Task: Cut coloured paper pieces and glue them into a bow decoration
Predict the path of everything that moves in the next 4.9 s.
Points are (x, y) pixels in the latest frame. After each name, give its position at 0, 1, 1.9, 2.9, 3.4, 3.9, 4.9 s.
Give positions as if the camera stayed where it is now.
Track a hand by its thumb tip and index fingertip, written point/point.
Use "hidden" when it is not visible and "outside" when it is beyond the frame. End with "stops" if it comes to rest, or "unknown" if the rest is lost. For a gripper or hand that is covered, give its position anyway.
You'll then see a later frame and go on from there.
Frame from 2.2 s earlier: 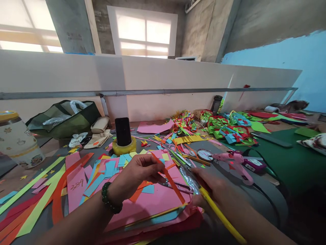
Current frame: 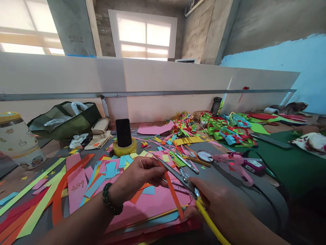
large scissors with yellow and red handles: (196, 196) (193, 190) (192, 196) (208, 175) (210, 172) stops
orange paper strip: (172, 189) (168, 175) (170, 182) (166, 172) (169, 174) (168, 176) (146, 163)
left hand: (169, 168)/(165, 174) (165, 165)/(165, 168) (166, 169)/(167, 171) (162, 162)/(160, 158) (167, 166)/(167, 168) (169, 182)/(170, 193) (144, 167)/(141, 174)
right hand: (188, 201)/(188, 186) (191, 200)/(181, 175) (186, 204)/(185, 184) (214, 173)/(211, 170) (178, 174)/(176, 177) (173, 169)/(177, 177) (214, 182)/(216, 191)

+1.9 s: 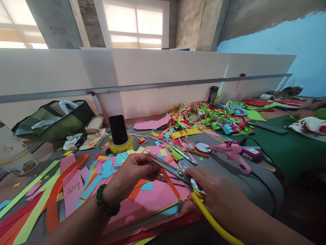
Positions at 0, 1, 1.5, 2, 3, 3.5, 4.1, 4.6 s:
large scissors with yellow and red handles: (191, 189) (206, 166) (207, 162) stops
orange paper strip: (167, 178) (163, 168) (166, 170) (165, 173) (140, 162) (144, 211) (144, 206) (142, 205)
left hand: (162, 165)/(163, 167) (158, 158)/(156, 154) (163, 162)/(163, 164) (165, 178)/(167, 189) (138, 165)/(136, 172) (141, 206)/(148, 213) (138, 204)/(145, 209) (138, 203)/(146, 210)
right hand: (186, 198)/(183, 178) (213, 164)/(209, 161) (175, 170)/(173, 173) (170, 164)/(174, 172) (213, 174)/(215, 183) (179, 188)/(179, 184) (167, 167)/(168, 171) (160, 166)/(161, 170)

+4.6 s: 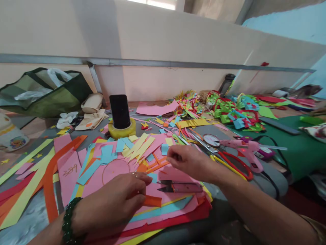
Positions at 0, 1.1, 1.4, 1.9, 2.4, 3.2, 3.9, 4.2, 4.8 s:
orange paper strip: (149, 201) (154, 201) (153, 197) (151, 183) (132, 154) (128, 165) (134, 171) stops
small metal thread snips: (178, 186) (178, 186) (178, 186) (178, 186) (181, 169) hidden hidden hidden (183, 160)
pale yellow forked paper strip: (143, 148) (143, 148) (143, 148) (143, 148) (143, 148) (143, 148) (159, 182) (166, 182) (168, 182)
left hand: (144, 197)/(151, 204) (145, 197)/(148, 208) (145, 196)/(152, 206) (147, 181)/(149, 190) (134, 155)/(132, 159) (126, 159)/(128, 148) (161, 179)/(156, 192) (161, 191)/(166, 183) (168, 231)/(169, 210)
right hand: (168, 158)/(169, 162) (254, 187)/(248, 179) (173, 160)/(167, 160) (175, 146)/(175, 149) (183, 168)/(180, 164) (151, 141)/(152, 143) (177, 156)/(171, 139) (171, 166)/(168, 150) (267, 158)/(274, 157)

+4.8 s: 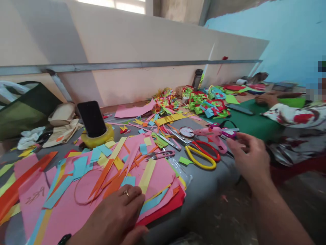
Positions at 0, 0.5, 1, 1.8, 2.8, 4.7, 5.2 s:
orange paper strip: (102, 178) (102, 178) (102, 178) (102, 178) (102, 178) (101, 176) (104, 164)
pink hot glue gun: (214, 135) (218, 130) (170, 173) (171, 157) (195, 145) (210, 134) (210, 134)
left hand: (145, 227)/(147, 206) (142, 230)/(145, 213) (143, 243)/(145, 216) (142, 242)/(145, 217) outside/(148, 215) (107, 164)/(101, 170) (108, 165)/(100, 171)
right hand: (226, 139)/(232, 137) (210, 137)/(216, 141) (170, 185)/(181, 192) (169, 167)/(173, 169) (185, 152)/(190, 159) unknown

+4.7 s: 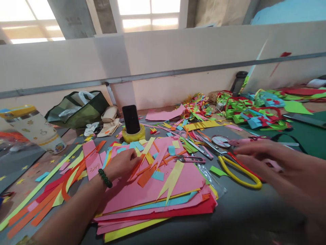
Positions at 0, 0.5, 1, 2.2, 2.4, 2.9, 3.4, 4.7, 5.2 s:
orange paper strip: (138, 166) (141, 157) (166, 172) (173, 181) (173, 181) (172, 182) (173, 181) stops
left hand: (140, 158)/(135, 162) (142, 159)/(135, 163) (158, 166)/(153, 163) (161, 202)/(175, 177) (162, 202)/(176, 179) (163, 201)/(176, 179) (162, 200)/(176, 181) (162, 201)/(173, 189) (162, 201)/(173, 190)

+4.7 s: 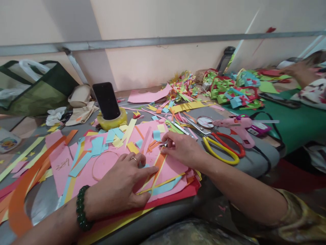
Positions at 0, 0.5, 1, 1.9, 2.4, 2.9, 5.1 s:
orange paper strip: (158, 167) (159, 165) (161, 161) (159, 166) (157, 169) (150, 161) hidden
pale yellow forked paper strip: (158, 169) (159, 168) (161, 164) (159, 168) (157, 173) (152, 160) hidden
left hand: (146, 190)/(158, 176) (146, 190)/(159, 177) (146, 190)/(160, 175) (145, 174)/(152, 161) (149, 170)/(151, 163) (143, 167)/(139, 180) (147, 137)/(146, 139)
right hand: (164, 149)/(164, 143) (164, 148)/(164, 136) (161, 153)/(160, 134) (162, 157)/(165, 146) (161, 161)/(163, 159) (165, 155)/(156, 145) unknown

